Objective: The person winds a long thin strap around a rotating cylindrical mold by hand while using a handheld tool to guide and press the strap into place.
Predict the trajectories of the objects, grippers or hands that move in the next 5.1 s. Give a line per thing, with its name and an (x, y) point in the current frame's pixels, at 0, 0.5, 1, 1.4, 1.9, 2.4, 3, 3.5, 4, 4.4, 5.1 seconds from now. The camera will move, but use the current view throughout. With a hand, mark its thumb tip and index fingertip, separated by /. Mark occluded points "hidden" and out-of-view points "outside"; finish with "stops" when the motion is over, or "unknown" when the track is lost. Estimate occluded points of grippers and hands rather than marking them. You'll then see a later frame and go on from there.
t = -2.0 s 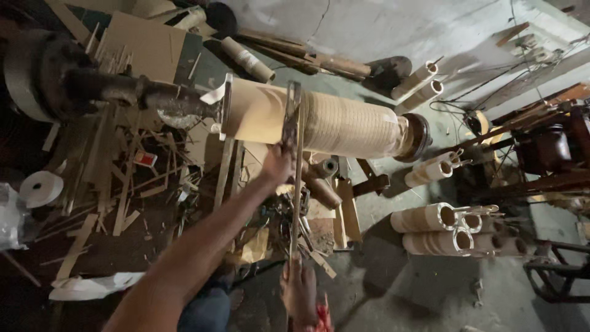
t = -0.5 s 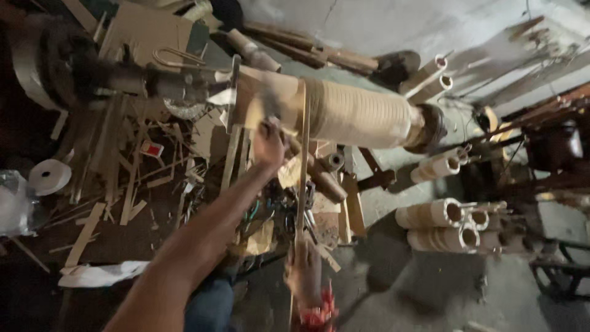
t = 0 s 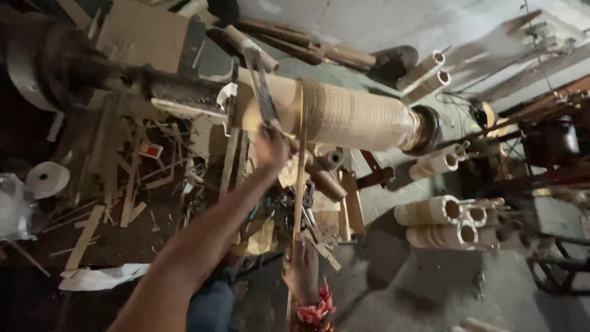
flat metal bar tool: (262, 90) (289, 115) (298, 104) (293, 104) (282, 100) (295, 113) (278, 106) (280, 106) (267, 100) (296, 108) (296, 109)
long thin tan strap: (300, 194) (303, 180) (300, 170) (306, 172) (304, 166) (303, 160) (302, 151) (305, 152) (303, 166) (304, 156) (302, 176)
left hand: (292, 135)/(296, 143) (290, 142)/(290, 140) (291, 133)/(293, 137) (288, 140)/(290, 148) (281, 133)/(284, 138) (286, 144)/(283, 145) (285, 142)/(287, 144) (286, 139)/(285, 140) (287, 140)/(287, 146) stops
right hand: (301, 244)/(292, 257) (304, 208)/(293, 226) (300, 192)/(289, 209) (307, 194)/(295, 214) (303, 184)/(295, 203) (302, 175)/(294, 194) (304, 161)/(298, 175) (306, 165)/(303, 175) (302, 189)/(303, 190) (295, 185)/(299, 171) (301, 204)/(292, 218)

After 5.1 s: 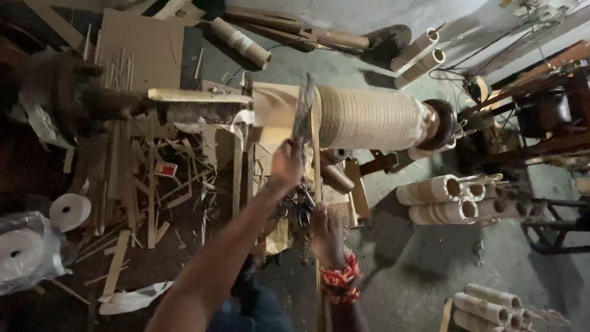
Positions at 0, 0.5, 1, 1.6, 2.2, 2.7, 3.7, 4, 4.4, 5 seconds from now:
flat metal bar tool: (303, 111) (290, 114) (269, 105) (268, 108) (293, 117) (286, 114) (280, 124) (286, 118) (283, 111) (268, 117)
long thin tan strap: (318, 180) (314, 176) (308, 177) (310, 192) (311, 201) (307, 205) (305, 202) (303, 210) (298, 197) (299, 199)
left hand: (298, 147)/(301, 150) (291, 147)/(297, 152) (290, 145)/(296, 150) (286, 139)/(288, 146) (289, 146)/(288, 136) (282, 144)/(283, 151) (286, 146)/(288, 149) (277, 143)/(284, 153) (280, 143)/(284, 149) (275, 147)/(276, 156)
right hand: (321, 209)/(312, 222) (318, 203)/(309, 220) (298, 215)/(304, 198) (308, 237)/(306, 254) (319, 247)/(312, 264) (315, 255)/(305, 271) (311, 241)/(299, 258) (307, 265)/(307, 265) (310, 241)/(301, 258) (305, 244)/(299, 257)

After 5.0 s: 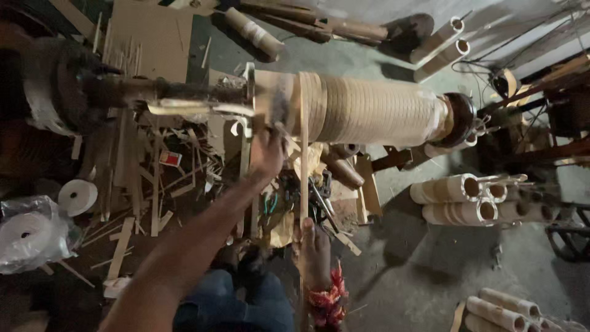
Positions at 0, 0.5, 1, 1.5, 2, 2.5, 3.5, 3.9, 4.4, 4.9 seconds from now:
flat metal bar tool: (277, 103) (261, 84) (292, 101) (291, 106) (291, 101) (266, 101) (289, 110) (261, 97) (270, 120) (283, 137)
left hand: (282, 135)/(283, 144) (282, 141)/(281, 135) (285, 133)/(288, 140) (287, 138)/(290, 144) (285, 135)/(286, 132) (281, 130)/(288, 137) (281, 132)/(282, 133) (279, 134)/(284, 138) (285, 144)/(289, 145) (293, 146)/(287, 146)
right hand: (309, 234)/(302, 247) (309, 239)/(301, 253) (311, 233)/(300, 251) (311, 229)/(299, 249) (310, 229)/(300, 250) (307, 232)/(296, 254) (308, 229)/(299, 249) (312, 218)/(303, 237) (306, 215)/(296, 236) (297, 216)/(304, 204)

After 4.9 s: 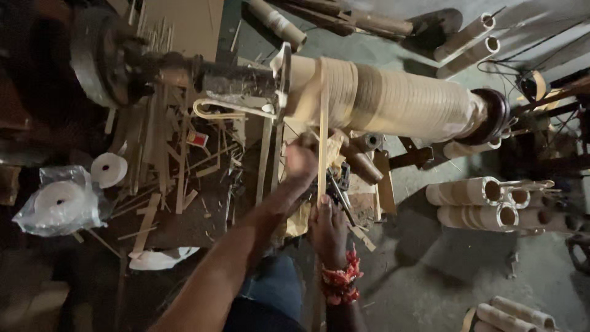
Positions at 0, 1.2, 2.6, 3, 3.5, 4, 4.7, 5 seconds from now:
flat metal bar tool: (306, 132) (277, 161) hidden hidden hidden hidden hidden hidden
long thin tan strap: (322, 175) (314, 163) (294, 313) (319, 312) (313, 299) (295, 303) (294, 319) (305, 144)
left hand: (315, 142)/(309, 141) (274, 183)/(267, 185) (153, 272)/(122, 254) (148, 279)/(120, 268) (154, 230)/(133, 212) (177, 227)/(160, 203) (180, 246)/(167, 223) (184, 247)/(175, 224)
right hand: (317, 210)/(325, 199) (317, 183)/(309, 204) (296, 158)/(298, 159) (299, 162)/(302, 152) (307, 158)/(311, 156) (296, 159)/(303, 159) (293, 171)/(300, 166) (302, 165)/(306, 166)

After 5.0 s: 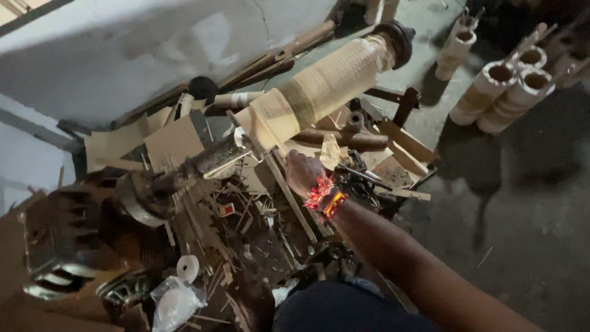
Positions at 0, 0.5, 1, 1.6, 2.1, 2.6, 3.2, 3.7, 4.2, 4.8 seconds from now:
flat metal bar tool: hidden hidden hidden hidden hidden (231, 255) (220, 257) (221, 256) (205, 221) (220, 149)
long thin tan strap: (279, 148) (286, 144) (286, 146) (280, 149) (347, 245) (346, 248) (327, 216) (328, 225) (292, 169) (294, 165)
left hand: (263, 281)/(246, 268) (268, 291)/(247, 284) (268, 292)/(244, 290) (264, 292)/(239, 288) (260, 296)/(233, 291) (260, 264)/(232, 266) (245, 275)/(228, 273) (237, 276)/(228, 275) (231, 240)/(233, 234) (248, 165)/(249, 160)
right hand: (289, 162)/(293, 161) (293, 161)/(298, 159) (294, 162)/(298, 161) (286, 167)/(294, 164) (277, 166)/(283, 163) (277, 165)/(284, 165) (310, 172)/(294, 183) (303, 192)/(311, 201) (303, 178)/(302, 197) (305, 177)/(305, 197)

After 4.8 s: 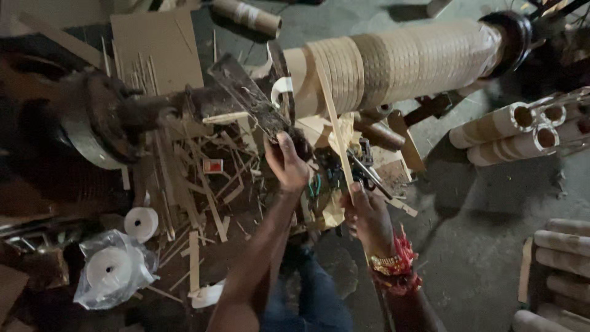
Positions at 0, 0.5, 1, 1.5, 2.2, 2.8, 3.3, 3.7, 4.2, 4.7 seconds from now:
flat metal bar tool: (251, 100) (315, 94) (323, 91) (321, 93) (315, 85) (298, 87) (305, 88) (305, 85) (291, 78) (286, 95)
long thin tan strap: (346, 166) (350, 167) (351, 154) (349, 142) (344, 135) (353, 146) (354, 149) (349, 144) (345, 128) (339, 128)
left hand: (281, 137)/(283, 129) (321, 137)/(322, 138) (325, 135)/(331, 146) (317, 128)/(325, 135) (315, 126)/(309, 118) (321, 125)/(325, 130) (321, 126)/(326, 133) (313, 127)/(316, 128) (315, 125)/(320, 132) (307, 137)/(313, 139)
right hand: (357, 187)/(344, 209) (362, 185)/(351, 205) (364, 170)/(350, 186) (357, 156)/(353, 176) (356, 150)/(351, 155) (362, 166)/(358, 187) (364, 176)/(358, 193) (361, 163)/(355, 183) (358, 150)/(353, 163) (349, 138)/(344, 151)

